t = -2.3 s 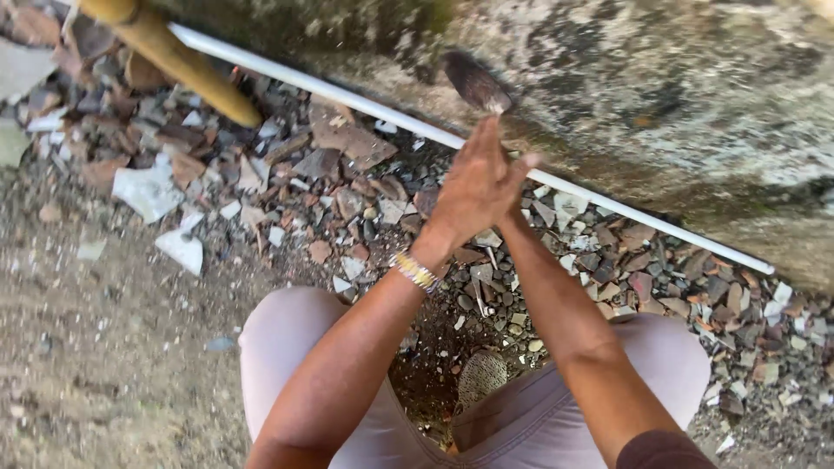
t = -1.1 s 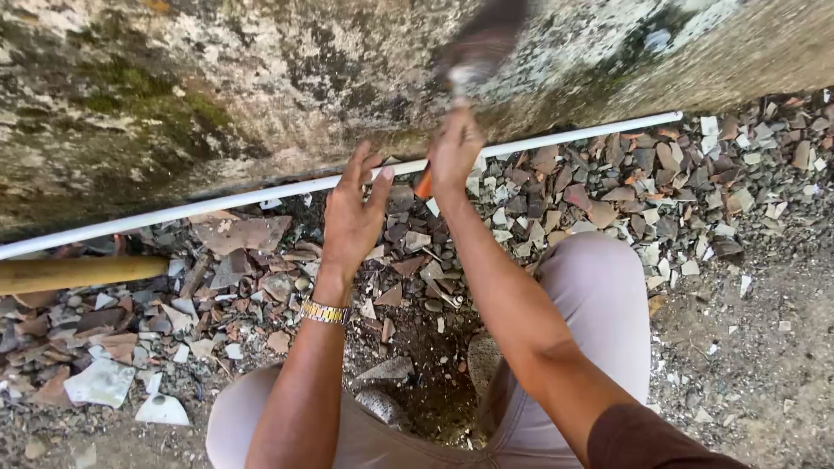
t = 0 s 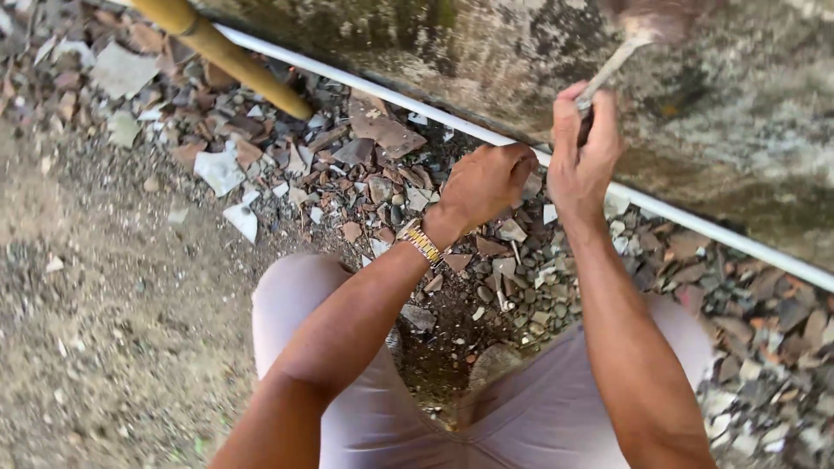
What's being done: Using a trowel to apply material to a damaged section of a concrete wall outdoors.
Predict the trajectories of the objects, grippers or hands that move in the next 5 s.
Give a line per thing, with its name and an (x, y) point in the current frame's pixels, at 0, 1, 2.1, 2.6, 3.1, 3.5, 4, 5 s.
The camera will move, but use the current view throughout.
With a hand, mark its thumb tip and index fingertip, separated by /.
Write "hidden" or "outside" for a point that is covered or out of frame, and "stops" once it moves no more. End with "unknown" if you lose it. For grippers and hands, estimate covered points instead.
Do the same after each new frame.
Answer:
metal trowel with orange handle: (618, 59) hidden outside outside outside outside outside outside
left hand: (530, 163)/(534, 161) (609, 171)/(599, 167) (447, 39)/(448, 64) (469, 2)/outside (473, 4)/outside (462, 15)/outside (448, 24)/outside (520, 3)/outside
right hand: (575, 105)/(570, 104) (592, 91)/(583, 92) outside outside outside outside outside outside/(514, 16)

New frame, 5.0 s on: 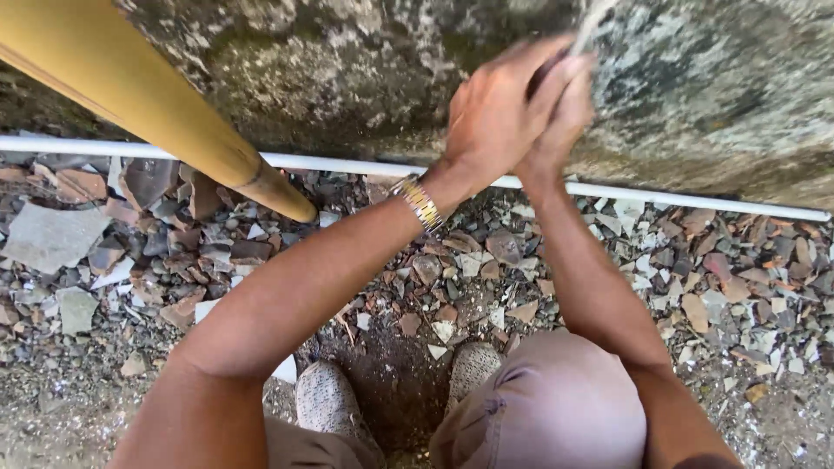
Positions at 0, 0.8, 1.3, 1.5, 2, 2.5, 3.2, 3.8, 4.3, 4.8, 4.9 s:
metal trowel with orange handle: (592, 18) (595, 32) (574, 30) (541, 49) (548, 40) (546, 60) (543, 79) (521, 103) (509, 106) (517, 104) (547, 69)
left hand: (552, 80)/(553, 52) (559, 80)/(554, 50) (542, 91)/(542, 55) (524, 98)/(525, 73) (519, 96)/(519, 61) (519, 115)/(517, 80) (516, 132)/(516, 100) (517, 139)/(514, 114) (503, 142)/(501, 119) (499, 142)/(503, 117) (517, 117)/(519, 85)
right hand: (538, 73)/(532, 86) (529, 74)/(527, 83) (537, 73)/(529, 74) (513, 91)/(507, 90) (523, 89)/(507, 89) (522, 102)/(511, 94) (512, 116)/(504, 117) (519, 128)/(508, 120) (486, 137)/(496, 132) (490, 137)/(485, 138) (527, 107)/(504, 106)

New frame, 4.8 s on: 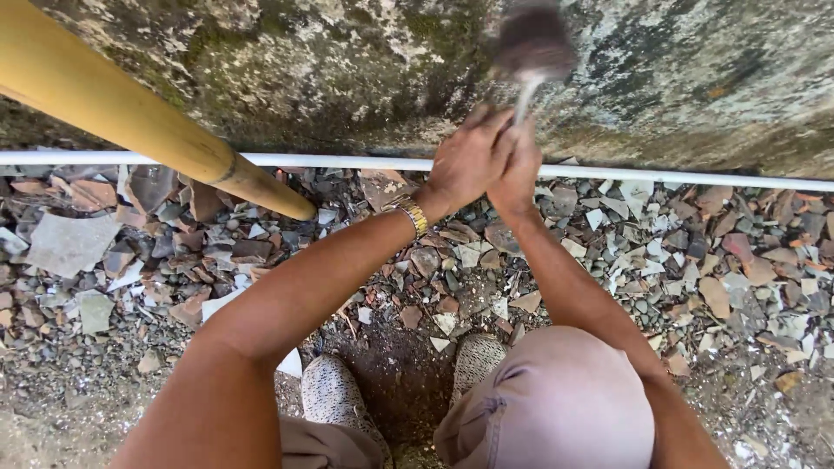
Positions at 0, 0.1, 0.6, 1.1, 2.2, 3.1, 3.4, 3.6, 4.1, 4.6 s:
metal trowel with orange handle: (528, 89) (559, 50) (539, 44) (529, 35) (505, 79) (521, 69) (481, 110) (512, 72) (534, 81) (499, 119)
left hand: (508, 129)/(513, 103) (525, 102)/(528, 67) (517, 89)/(513, 66) (511, 92)/(507, 67) (496, 122)/(492, 105) (498, 110)/(497, 91) (478, 141)/(476, 129) (489, 122)/(490, 93) (476, 167)/(451, 155) (450, 172)/(466, 154)
right hand: (500, 124)/(495, 126) (537, 91)/(514, 91) (499, 87)/(497, 87) (514, 85)/(498, 86) (486, 116)/(489, 114) (493, 107)/(488, 109) (468, 140)/(471, 133) (483, 118)/(478, 115) (503, 117)/(499, 123) (487, 143)/(481, 142)

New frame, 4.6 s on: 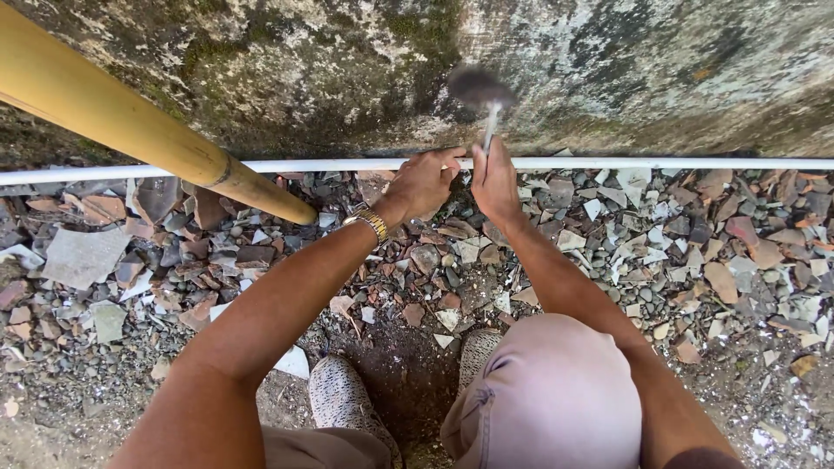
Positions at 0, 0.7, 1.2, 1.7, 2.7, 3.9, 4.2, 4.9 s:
metal trowel with orange handle: (493, 116) (492, 106) (502, 131) (514, 127) (523, 149) (607, 86) (617, 18) outside
left hand: (448, 173)/(463, 153) (481, 163)/(475, 130) (492, 175)/(483, 139) (494, 186)/(481, 153) (495, 185)/(478, 146) (533, 161)/(536, 127) (561, 115)/(546, 84) (525, 24)/outside
right hand: (483, 140)/(477, 141) (480, 139)/(489, 142) (503, 156)/(510, 149) (506, 155)/(502, 162) (509, 170)/(518, 174) (595, 130)/(613, 138) (595, 77)/(602, 86) (492, 83)/(468, 86)

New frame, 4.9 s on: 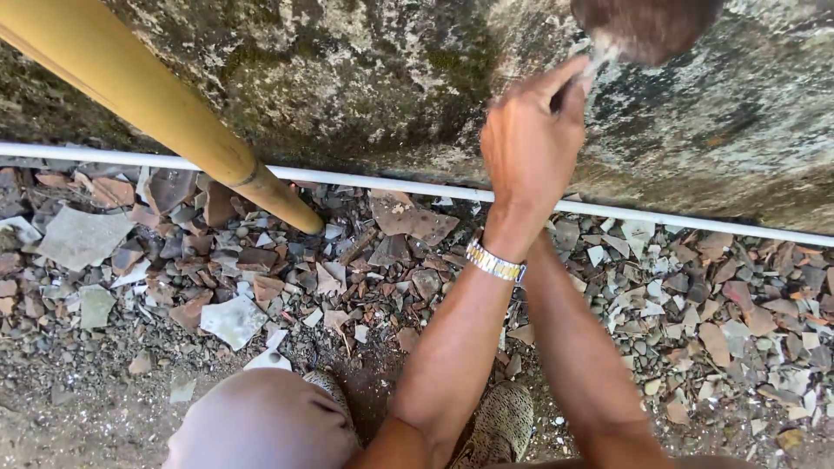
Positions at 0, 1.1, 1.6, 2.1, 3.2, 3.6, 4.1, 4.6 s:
metal trowel with orange handle: (599, 57) (541, 74) (549, 53) (535, 78) (520, 128) (503, 150) (511, 127) (527, 82)
left hand: (581, 86)/(578, 58) (528, 129)/(519, 101) (536, 113)/(530, 84) (522, 127)/(520, 109) (514, 167)/(507, 154) (503, 180)/(498, 170) (511, 161)/(505, 151) (514, 121)/(514, 108)
right hand: (530, 129)/(507, 129) (512, 125)/(488, 121) (507, 152)/(486, 148) (505, 145)/(492, 135) (521, 140)/(501, 128) (519, 142)/(499, 131) (509, 123)/(491, 114) (504, 123)/(485, 117)

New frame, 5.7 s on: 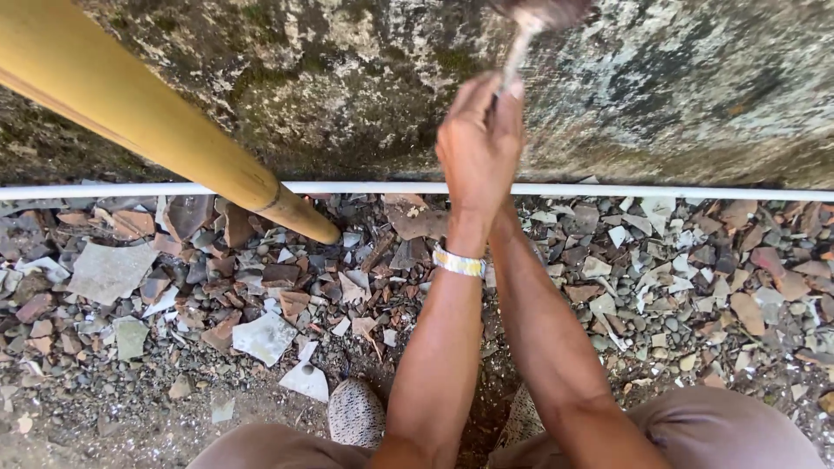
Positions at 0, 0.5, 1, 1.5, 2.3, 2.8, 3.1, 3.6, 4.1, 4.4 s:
metal trowel with orange handle: (520, 46) (503, 55) (516, 72) (508, 93) (503, 95) (498, 107) (505, 95) (516, 91) (510, 82) (483, 123)
left hand: (512, 100)/(506, 83) (500, 109)/(494, 96) (511, 120)/(505, 106) (503, 131)/(500, 121) (501, 133)/(497, 122) (494, 139)/(489, 133) (497, 137)/(489, 126) (505, 137)/(499, 125) (498, 128)/(493, 113) (486, 155)/(481, 148)
right hand: (481, 125)/(465, 128) (471, 126)/(462, 123) (493, 132)/(476, 129) (494, 137)/(477, 129) (491, 142)/(474, 140) (482, 155)/(465, 150) (481, 153)/(470, 147) (489, 152)/(475, 147) (469, 160)/(463, 151) (467, 168)/(465, 168)

